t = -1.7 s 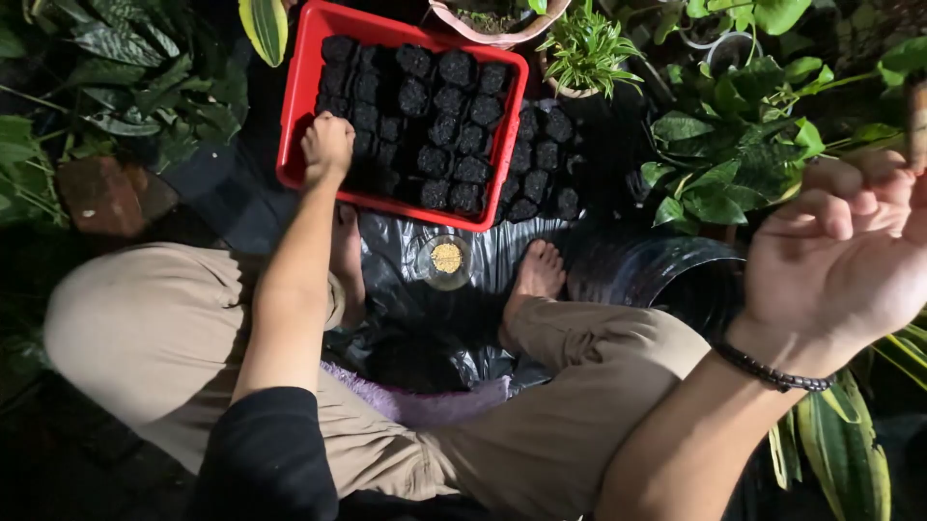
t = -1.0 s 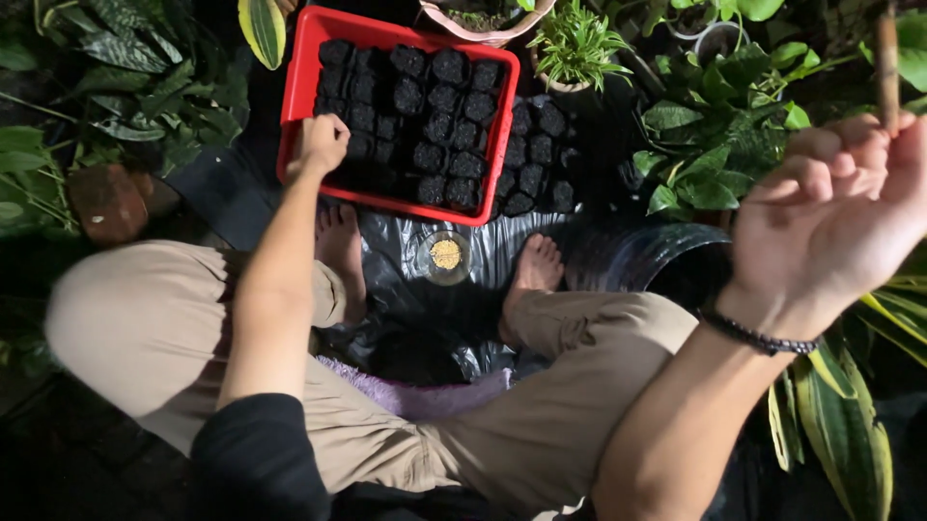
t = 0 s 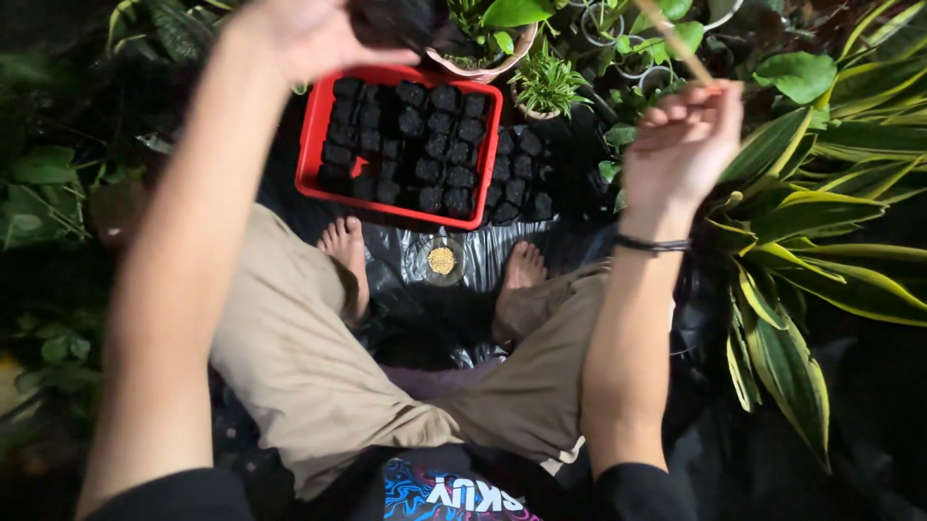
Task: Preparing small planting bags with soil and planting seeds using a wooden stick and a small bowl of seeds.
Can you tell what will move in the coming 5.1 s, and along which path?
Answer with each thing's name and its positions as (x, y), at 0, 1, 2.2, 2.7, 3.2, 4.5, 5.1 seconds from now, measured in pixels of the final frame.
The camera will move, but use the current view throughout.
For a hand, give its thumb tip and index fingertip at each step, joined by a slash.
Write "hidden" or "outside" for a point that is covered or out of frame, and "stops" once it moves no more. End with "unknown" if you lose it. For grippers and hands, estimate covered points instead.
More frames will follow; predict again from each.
small black planting bag of soil: (397, 20) (507, 130) (458, 111) (461, 117) (465, 121) stops
wooden stick with red end: (676, 43) (546, 61) (630, 128) (601, 180) (608, 179) (599, 172) (604, 180)
left hand: (393, 3)/outside (525, 165)/(496, 93) (471, 136)/(467, 67) (474, 147)/(467, 70) (478, 153)/(475, 78) (477, 153)/(486, 79) (482, 156)/(484, 84)
right hand: (737, 89)/(713, 91) (627, 72)/(600, 77) (693, 136)/(673, 128) (640, 204)/(618, 183) (646, 208)/(624, 184) (626, 186)/(602, 172) (624, 202)/(600, 189)

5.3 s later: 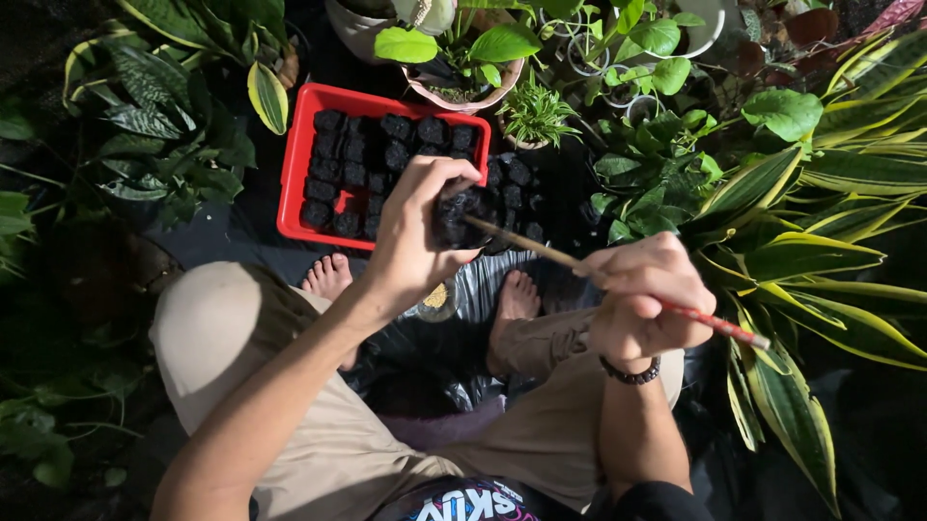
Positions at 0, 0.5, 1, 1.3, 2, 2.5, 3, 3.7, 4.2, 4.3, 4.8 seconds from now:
small black planting bag of soil: (463, 217) (470, 227) (478, 237) (482, 249) (478, 234) (474, 230) (478, 239) stops
wooden stick with red end: (616, 279) (626, 275) (627, 276) (630, 270) (620, 284) (597, 300) (606, 291) (609, 286) (597, 295) (593, 296) (589, 294)
left hand: (484, 245)/(480, 177) (476, 246)/(489, 189) (461, 250)/(500, 203) (460, 264)/(503, 223) (500, 266)/(504, 205) (483, 254)/(493, 192) (463, 253)/(499, 201) (473, 263)/(504, 211) (469, 270)/(500, 205) (468, 267)/(501, 211) (463, 263)/(500, 203)
right hand: (646, 307)/(613, 281) (668, 295)/(623, 273) (658, 284)/(618, 271) (658, 275)/(618, 267) (640, 292)/(621, 275) (605, 323)/(580, 299) (612, 300)/(583, 285) (612, 284)/(590, 280) (588, 296)/(568, 288) (586, 298)/(564, 285) (579, 302)/(557, 290)

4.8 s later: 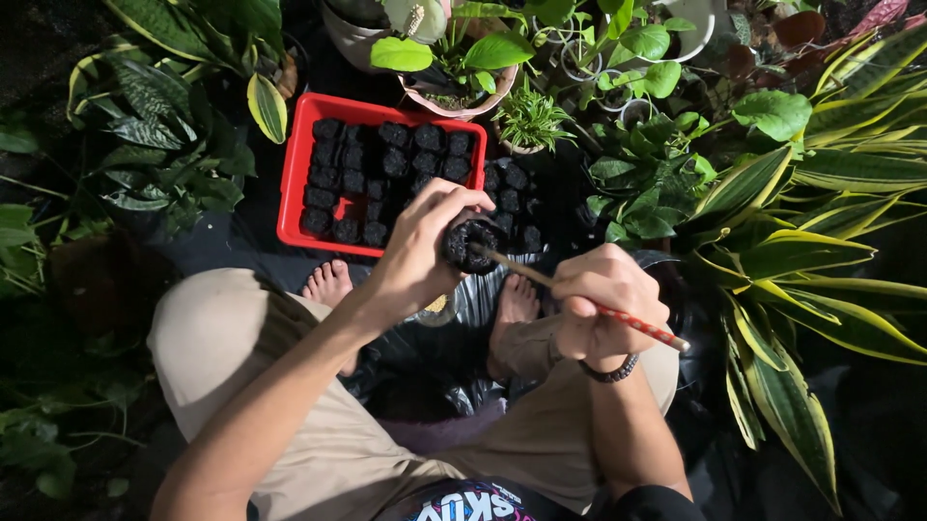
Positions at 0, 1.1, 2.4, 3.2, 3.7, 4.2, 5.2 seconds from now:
small black planting bag of soil: (474, 243) (478, 246) (484, 261) (485, 245) (476, 241) (477, 235) (483, 255)
wooden stick with red end: (582, 297) (594, 288) (621, 256) (632, 251) (624, 272) (576, 304) (604, 261)
left hand: (460, 267)/(496, 207) (478, 269)/(493, 212) (468, 288)/(505, 238) (478, 278)/(502, 216) (494, 269)/(494, 204) (486, 258)/(494, 204) (479, 289)/(510, 231)
right hand: (572, 305)/(551, 293) (593, 290)/(572, 277) (639, 246)/(607, 249) (659, 243)/(622, 248) (655, 277)/(617, 267) (562, 321)/(548, 301) (617, 259)/(587, 260)

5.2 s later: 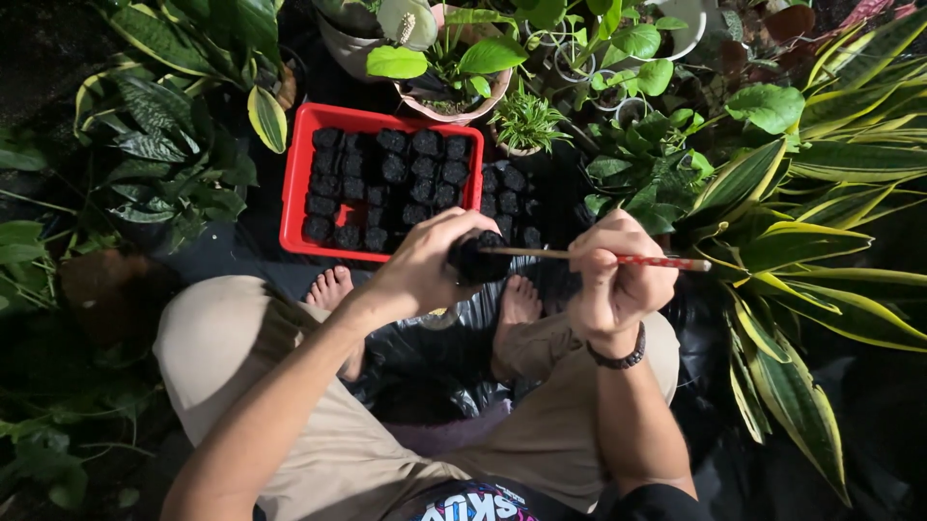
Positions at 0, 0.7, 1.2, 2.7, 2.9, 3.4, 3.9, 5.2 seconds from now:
small black planting bag of soil: (478, 256) (478, 242) (477, 248) (466, 237) (463, 230) (475, 243) (477, 251) (475, 259)
wooden stick with red end: (594, 256) (613, 249) (606, 249) (615, 257) (645, 238) (620, 207) (640, 193) (629, 203)
left hand: (475, 290)/(503, 232) (481, 268)/(495, 208) (489, 273)/(500, 216) (487, 263)/(490, 207) (477, 258)/(480, 201) (465, 256)/(493, 208) (469, 265)/(503, 217) (491, 301)/(504, 238)
right hand: (605, 252)/(578, 256) (636, 241)/(601, 243) (626, 239)/(593, 243) (661, 256)/(621, 249) (707, 230)/(667, 231) (687, 175)/(650, 194) (710, 160)/(670, 180) (702, 168)/(681, 170)

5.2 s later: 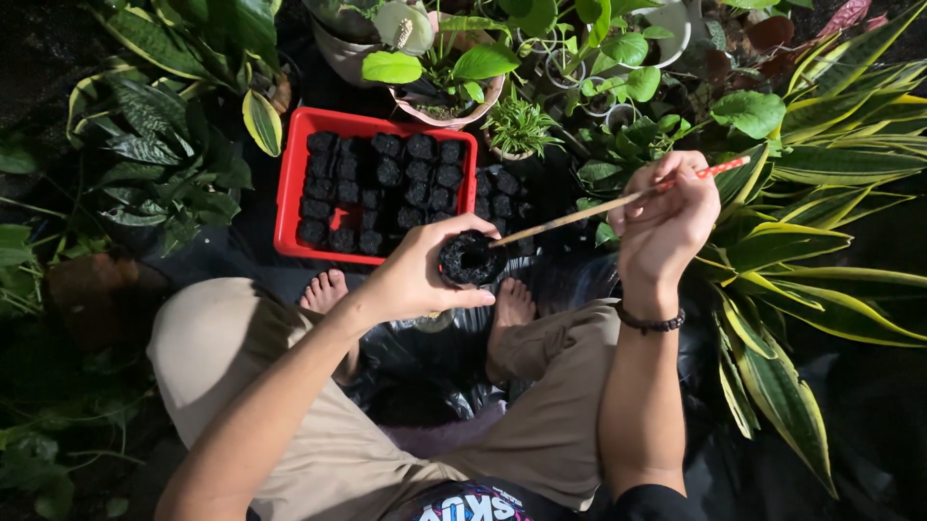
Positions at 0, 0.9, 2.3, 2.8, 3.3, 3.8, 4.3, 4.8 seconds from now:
small black planting bag of soil: (471, 259) (462, 256) (455, 246) (446, 232) (401, 195) (386, 187) stops
wooden stick with red end: (620, 203) (623, 210) (610, 203) (634, 184) (512, 222) (430, 259) (424, 249) (422, 255)
left hand: (488, 301)/(499, 238) (480, 309)/(493, 243) (476, 292)/(486, 225) (472, 277)/(473, 209) (429, 230)/(411, 167) (415, 216)/(383, 159) (417, 211)/(379, 153) (420, 212)/(387, 155)
right hand: (689, 167)/(670, 170) (698, 174)/(681, 174) (685, 166)/(671, 169) (714, 154)/(697, 159) (590, 135)/(582, 151) (500, 210)/(501, 223) (493, 217)/(499, 230) (482, 219)/(493, 234)

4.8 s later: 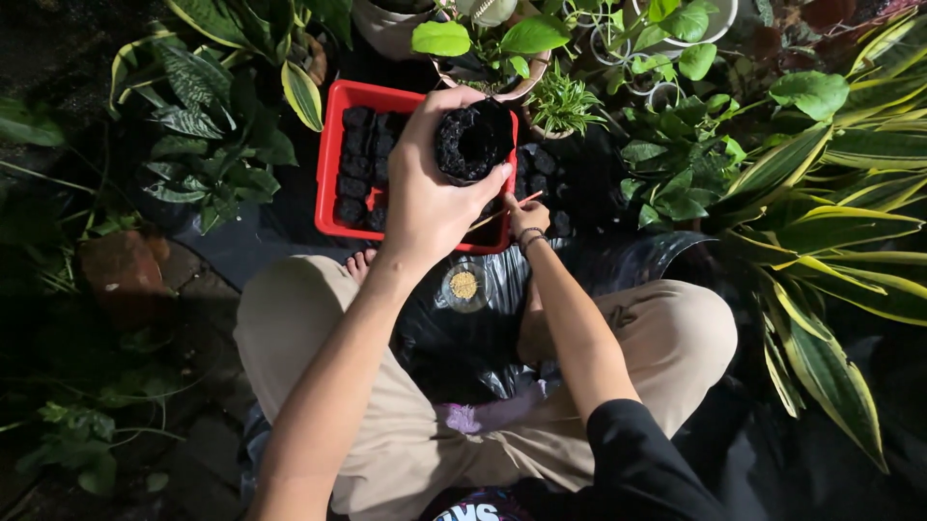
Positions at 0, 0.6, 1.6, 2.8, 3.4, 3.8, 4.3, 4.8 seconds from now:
small black planting bag of soil: (474, 140) (472, 139) (478, 140) (499, 170) (497, 173) (506, 181) (515, 187) (503, 179)
small glass bowl of seeds: (463, 287) (463, 287) (455, 307) (640, 162) (637, 148) (631, 165) (629, 171) (614, 165)
thin metal tweezers: hidden hidden hidden (567, 200) (565, 202) (564, 219) (570, 222) (585, 222)
left hand: (500, 169)/(479, 106) (498, 169)/(479, 101) (508, 176)/(488, 101) (531, 202)/(518, 137) (522, 200)/(511, 139) (527, 209)/(518, 152) (531, 212)/(526, 156) (520, 209)/(514, 148)
right hand: (508, 194)/(516, 211) (501, 254)/(518, 260) (450, 340)/(454, 278) (528, 260)/(605, 144) (504, 285)/(588, 162) (547, 242)/(549, 214) (551, 242)/(541, 220) (594, 231)/(600, 212)

